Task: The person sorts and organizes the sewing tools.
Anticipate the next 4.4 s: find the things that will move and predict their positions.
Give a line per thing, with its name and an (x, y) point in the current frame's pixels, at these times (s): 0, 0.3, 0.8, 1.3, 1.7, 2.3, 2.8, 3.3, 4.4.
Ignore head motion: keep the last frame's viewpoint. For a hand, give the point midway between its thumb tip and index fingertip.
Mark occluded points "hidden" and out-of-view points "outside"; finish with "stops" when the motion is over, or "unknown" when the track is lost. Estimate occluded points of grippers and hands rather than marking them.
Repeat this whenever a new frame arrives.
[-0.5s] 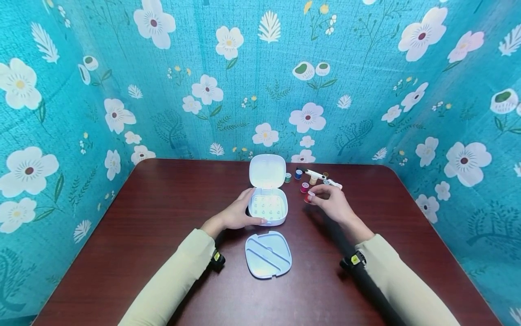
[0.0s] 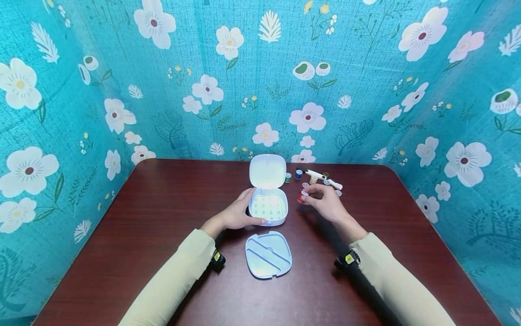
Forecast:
red thread spool: (303, 197) (299, 198) (293, 199) (289, 197) (285, 197) (276, 195) (270, 194) (264, 194) (258, 197)
right hand: (307, 195) (303, 196) (296, 198) (292, 197) (288, 196) (280, 194) (273, 192) (268, 192) (261, 195)

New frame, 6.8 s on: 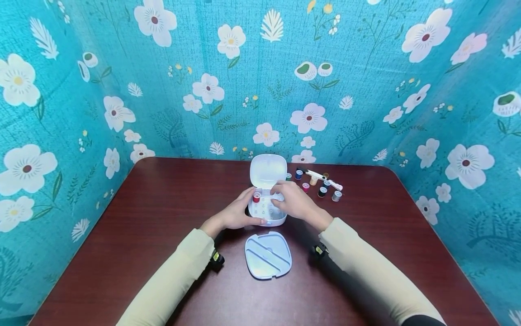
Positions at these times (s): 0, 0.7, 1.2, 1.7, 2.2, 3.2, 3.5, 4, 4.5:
right hand: (275, 198) (284, 200) (287, 202) (293, 201) (306, 200) (337, 199) (345, 196) (345, 193) (342, 193)

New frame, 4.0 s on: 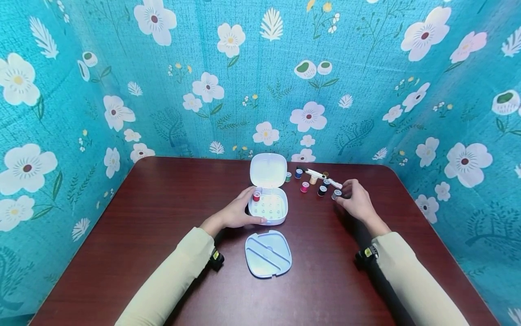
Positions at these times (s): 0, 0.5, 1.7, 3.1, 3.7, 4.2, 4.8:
gray thread spool: (336, 195) (337, 194) (333, 197) (317, 197) (309, 197) (302, 196) (297, 195)
right hand: (345, 192) (342, 191) (339, 194) (322, 195) (314, 195) (307, 194) (302, 194)

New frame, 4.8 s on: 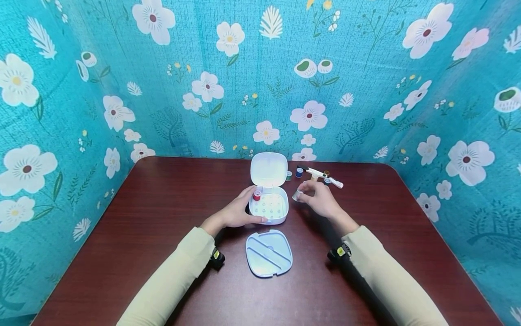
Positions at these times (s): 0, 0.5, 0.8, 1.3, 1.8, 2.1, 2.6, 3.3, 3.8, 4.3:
gray thread spool: (297, 195) (292, 194) (292, 194) (290, 193) (287, 193) (282, 193) (277, 193) (271, 193) (268, 193) (267, 195)
right hand: (302, 194) (297, 193) (296, 192) (293, 191) (290, 191) (286, 190) (280, 191) (274, 191) (271, 192) (269, 194)

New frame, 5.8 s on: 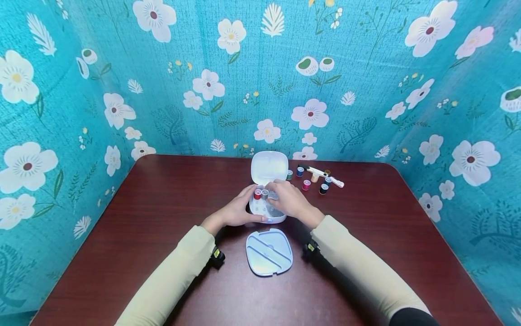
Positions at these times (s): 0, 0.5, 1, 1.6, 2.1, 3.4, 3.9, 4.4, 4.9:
right hand: (270, 195) (275, 197) (282, 196) (288, 195) (294, 196) (311, 193) (320, 192) (327, 190) (328, 187)

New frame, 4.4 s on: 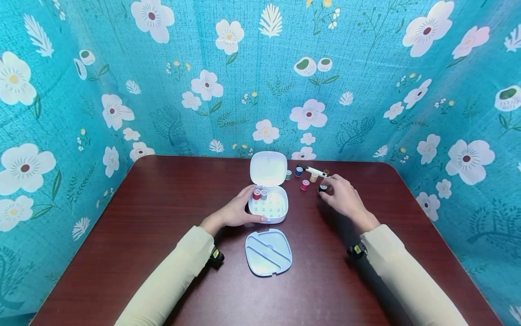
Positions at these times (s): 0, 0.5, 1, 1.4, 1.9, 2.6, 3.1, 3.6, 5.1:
black thread spool: (322, 188) (323, 188) (323, 188) (322, 188) (321, 190) (313, 193) (307, 193) (302, 193) (290, 192)
right hand: (326, 190) (327, 187) (325, 186) (325, 187) (325, 187) (319, 189) (313, 188) (308, 187) (293, 189)

